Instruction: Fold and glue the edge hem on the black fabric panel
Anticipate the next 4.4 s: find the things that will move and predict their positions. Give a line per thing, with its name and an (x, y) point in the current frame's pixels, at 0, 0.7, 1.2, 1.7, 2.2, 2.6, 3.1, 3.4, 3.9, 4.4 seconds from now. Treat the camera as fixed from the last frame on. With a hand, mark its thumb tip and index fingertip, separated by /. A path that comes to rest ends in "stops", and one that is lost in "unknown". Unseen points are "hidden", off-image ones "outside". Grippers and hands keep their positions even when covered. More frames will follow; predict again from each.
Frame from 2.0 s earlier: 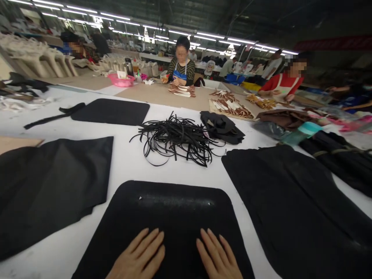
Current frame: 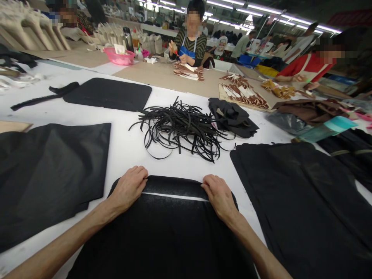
black fabric panel with slit: (170, 232) (170, 227) (165, 214) (169, 241) stops
thin black reinforcing strip: (158, 158) (158, 158) (158, 158) (159, 164) (167, 190) (177, 216) (176, 208) (176, 204) (175, 201) (178, 202)
left hand: (144, 178)/(146, 183) (127, 177)/(130, 172) (132, 169)/(142, 167) (152, 164)/(155, 168) (133, 187)/(138, 189) (133, 212)/(139, 212) (139, 204)/(130, 210) (136, 199)/(132, 206) (136, 197)/(134, 203) (136, 196)/(133, 203)
right hand: (203, 183)/(204, 187) (230, 189)/(229, 190) (220, 184)/(216, 179) (166, 162)/(163, 164) (202, 193)/(199, 199) (221, 219)/(220, 229) (218, 209)/(221, 219) (219, 207)/(219, 217) (216, 207)/(218, 216) (216, 207)/(216, 215)

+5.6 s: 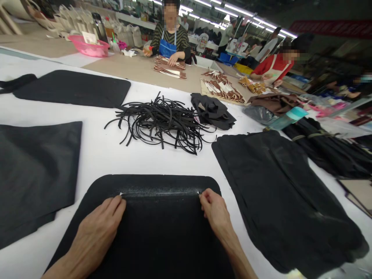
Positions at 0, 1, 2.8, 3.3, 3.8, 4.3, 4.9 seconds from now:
thin black reinforcing strip: hidden hidden hidden (171, 142) (163, 189) stops
left hand: (110, 214)/(124, 202) (108, 218)/(127, 199) (104, 208)/(118, 197) (134, 190)/(146, 189) (144, 187)/(149, 192) (124, 190)/(130, 192) (121, 186)/(117, 191)
right hand: (202, 196)/(203, 204) (171, 213)/(162, 198) (197, 179)/(193, 183) (172, 148)/(168, 150) (185, 189)/(181, 196) (201, 188)/(198, 193) (199, 186)/(204, 195)

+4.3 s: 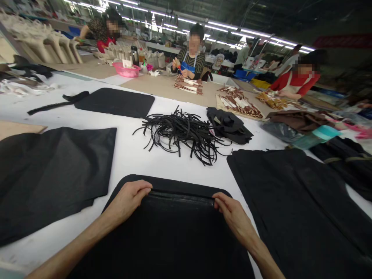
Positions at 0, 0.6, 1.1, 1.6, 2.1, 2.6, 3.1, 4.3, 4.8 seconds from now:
left hand: (149, 188)/(153, 191) (146, 185)/(142, 188) (140, 187)/(141, 190) (140, 187)/(141, 191) (142, 186)/(146, 187) (138, 197)/(151, 190) (140, 202)/(158, 190) (153, 204)/(164, 190) (163, 205)/(179, 194)
right hand: (217, 198)/(214, 203) (214, 197)/(219, 207) (213, 195)/(216, 206) (212, 196)/(216, 205) (215, 196)/(217, 204) (216, 198)/(218, 205) (215, 198)/(217, 205) (181, 206)/(173, 192) (204, 209)/(195, 197)

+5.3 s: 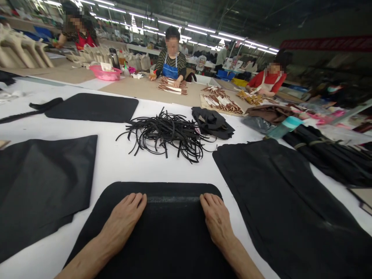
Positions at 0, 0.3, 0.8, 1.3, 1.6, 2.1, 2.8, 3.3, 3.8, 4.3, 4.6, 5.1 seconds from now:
left hand: (130, 209)/(146, 197) (116, 209)/(134, 197) (135, 215)/(148, 207) (162, 235)/(175, 222) (164, 235)/(174, 221) (180, 211)/(190, 203) (185, 209)/(187, 208) (133, 205)/(136, 208) (133, 204)/(137, 209) (134, 210)/(136, 211) (131, 211)/(138, 209) (116, 209)/(127, 206)
right hand: (208, 206)/(199, 198) (208, 206)/(202, 198) (195, 193)/(191, 191) (174, 190)/(179, 189) (183, 182)/(185, 184) (182, 185)/(186, 189) (196, 204)/(187, 196) (195, 204)/(190, 210) (157, 206)/(151, 207) (155, 209)/(149, 208) (154, 212)/(144, 206) (152, 212)/(135, 204)

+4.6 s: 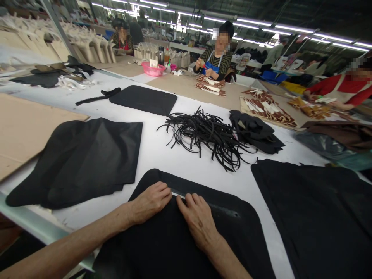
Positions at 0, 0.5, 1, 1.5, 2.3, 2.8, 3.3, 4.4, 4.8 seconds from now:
left hand: (167, 199)/(172, 198) (156, 193)/(164, 192) (152, 194)/(165, 189) (161, 207)/(174, 197) (174, 210)/(187, 202) (181, 209)/(203, 205) (178, 208)/(199, 203) (163, 184)/(168, 187) (168, 187)/(168, 190)
right hand: (186, 207)/(178, 198) (185, 207)/(171, 193) (184, 214)/(168, 192) (195, 210)/(187, 202) (216, 218)/(210, 212) (240, 229)/(230, 217) (243, 231)/(231, 214) (179, 192)/(176, 194) (180, 189)/(178, 193)

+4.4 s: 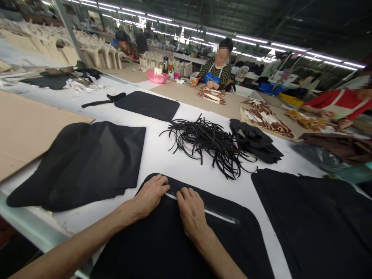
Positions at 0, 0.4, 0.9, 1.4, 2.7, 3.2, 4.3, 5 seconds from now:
left hand: (165, 189)/(170, 193) (170, 193)/(170, 196) (171, 190)/(172, 193) (171, 188)/(171, 193) (167, 185)/(169, 189) (170, 200)/(175, 199) (164, 200)/(174, 195) (194, 210)/(201, 209)
right hand: (181, 199)/(178, 200) (181, 195)/(180, 199) (187, 199)/(186, 199) (215, 208)/(212, 210) (215, 203)/(213, 209) (215, 204)/(214, 209) (217, 203)/(214, 209) (221, 209)/(217, 207)

